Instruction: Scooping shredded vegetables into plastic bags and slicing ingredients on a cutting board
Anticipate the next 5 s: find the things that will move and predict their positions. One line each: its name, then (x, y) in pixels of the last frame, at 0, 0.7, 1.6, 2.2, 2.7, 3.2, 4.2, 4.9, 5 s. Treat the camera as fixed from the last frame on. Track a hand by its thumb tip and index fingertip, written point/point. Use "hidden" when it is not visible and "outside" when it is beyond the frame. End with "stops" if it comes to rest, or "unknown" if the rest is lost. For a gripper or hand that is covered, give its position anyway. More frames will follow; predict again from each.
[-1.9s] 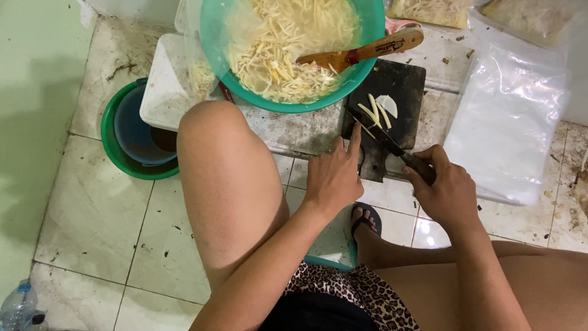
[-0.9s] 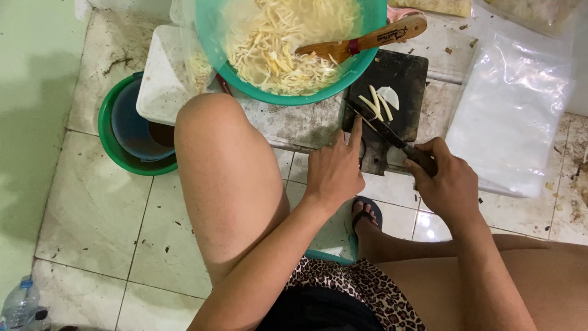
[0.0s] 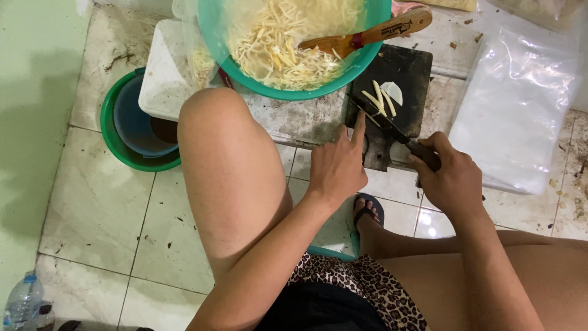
left hand: (352, 162)/(357, 108) (351, 162)/(361, 113) (351, 161)/(357, 108) (353, 161)/(356, 110) (353, 161)/(361, 111) (352, 162)/(360, 111) (355, 161)/(371, 120) stops
right hand: (413, 158)/(424, 148) (409, 162)/(421, 152) (407, 151)/(421, 146) (407, 151)/(419, 148) (407, 151)/(422, 157) (407, 151)/(421, 155) (401, 151)/(416, 159) stops

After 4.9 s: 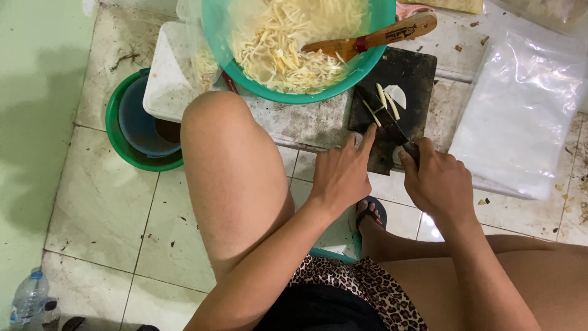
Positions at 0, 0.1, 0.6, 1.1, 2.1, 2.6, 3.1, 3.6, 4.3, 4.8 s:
dark-handled kitchen knife: (396, 131) (396, 132) (395, 133) (393, 134) (395, 131) (410, 135) (400, 135) stops
left hand: (356, 169)/(373, 124) (355, 168)/(374, 124) (357, 168)/(375, 123) (353, 170)/(364, 118) (351, 167)/(364, 115) (355, 165)/(363, 112) (355, 164)/(365, 107) (355, 163)/(367, 109) stops
right hand: (405, 155)/(420, 161) (403, 155)/(421, 163) (402, 156)/(419, 164) (402, 157)/(417, 164) (402, 155)/(420, 160) (423, 160)/(438, 166) (410, 157)/(428, 162) (409, 156)/(427, 161) (406, 158)/(424, 168) (407, 158)/(422, 166)

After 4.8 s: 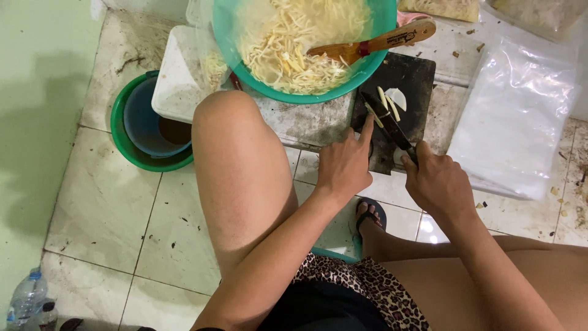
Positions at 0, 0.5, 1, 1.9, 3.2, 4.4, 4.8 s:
dark-handled kitchen knife: (399, 136) (398, 138) (400, 141) (406, 146) (419, 147) (433, 162) (426, 154)
pale vegetable strip: (375, 116) (375, 116) (377, 117) (383, 119) (386, 118) (386, 123) (383, 122)
left hand: (355, 163)/(369, 113) (355, 165)/(369, 114) (356, 165)/(371, 114) (358, 165)/(369, 114) (362, 164)/(378, 112) (362, 144)/(376, 106) (361, 143)/(372, 108)
right hand: (408, 157)/(422, 166) (406, 158)/(420, 165) (410, 164)/(424, 173) (418, 174)/(429, 183) (436, 178)/(450, 188) (454, 182)/(450, 191) (443, 170)/(443, 178)

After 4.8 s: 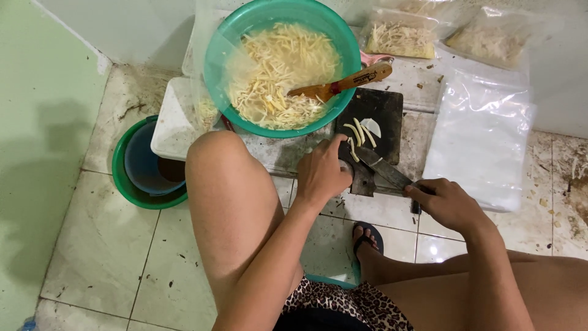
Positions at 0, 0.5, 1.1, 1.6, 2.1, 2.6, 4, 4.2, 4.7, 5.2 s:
dark-handled kitchen knife: (395, 177) (397, 174) (403, 173) (357, 121) (426, 141) (421, 167) (404, 172) (406, 171) (422, 165) (404, 168)
pale vegetable strip: (353, 150) (352, 147) (357, 145) (307, 93) hidden hidden hidden hidden hidden hidden
pale vegetable strip: (355, 131) (355, 131) (355, 131) (355, 131) (355, 131) (359, 138) (353, 144) (355, 142) stops
left hand: (335, 169)/(342, 138) (334, 172)/(345, 141) (336, 173)/(346, 140) (339, 179)/(341, 164) (343, 160)/(343, 137) (346, 141)/(352, 134) (338, 142)/(338, 139) (339, 143)/(338, 140) (344, 143)/(343, 144) (347, 144)/(341, 154)
right hand: (410, 189)/(414, 198) (409, 187)/(415, 194) (416, 187)/(415, 201) (377, 150)/(385, 137) (441, 171)/(444, 159) (440, 192)/(443, 186) (423, 194)/(424, 186) (425, 191)/(427, 184) (439, 188)/(442, 181) (423, 189)/(426, 186)

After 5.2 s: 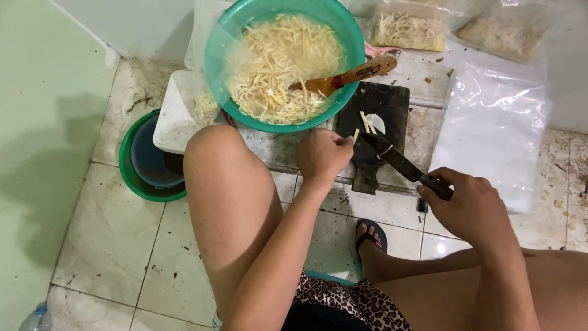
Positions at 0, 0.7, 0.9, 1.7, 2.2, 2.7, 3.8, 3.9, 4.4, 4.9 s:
dark-handled kitchen knife: (406, 167) (393, 165) (388, 164) (388, 166) (385, 163) (379, 166) stops
left hand: (348, 142)/(342, 152) (349, 163)/(347, 155) (349, 167)/(354, 158) (336, 168)/(348, 152) (331, 162)/(341, 133) (331, 162)/(343, 131) (336, 162)/(345, 137) (336, 161)/(345, 137) (336, 160)/(345, 135) (344, 166)/(356, 151)
right hand: (425, 190)/(429, 188) (407, 190)/(415, 185) (404, 187)/(408, 183) (403, 191)/(412, 184) (400, 193)/(405, 183) (390, 191)/(394, 180) (389, 195)/(394, 176) (390, 194)/(394, 176) (385, 196)/(393, 178) (393, 195)/(398, 177)

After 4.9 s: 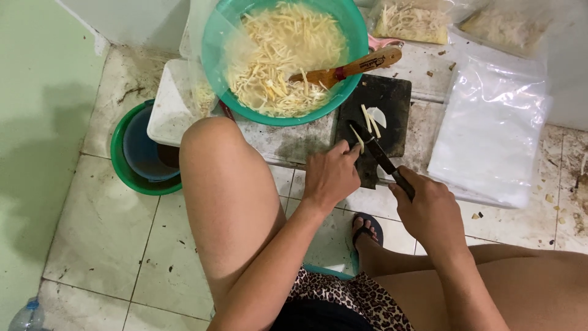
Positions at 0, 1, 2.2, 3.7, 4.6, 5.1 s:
dark-handled kitchen knife: (382, 158) (384, 158) (383, 157) (390, 163) (393, 166) (397, 168)
left hand: (346, 161)/(359, 146) (352, 164)/(364, 152) (341, 149)/(355, 136) (342, 151)/(353, 129) (341, 144)/(354, 121) (340, 143)/(354, 123)
right hand: (397, 190)/(402, 172) (398, 191)/(402, 172) (397, 187)/(401, 169) (403, 197)/(409, 177) (410, 197)/(412, 184) (417, 201)/(418, 189)

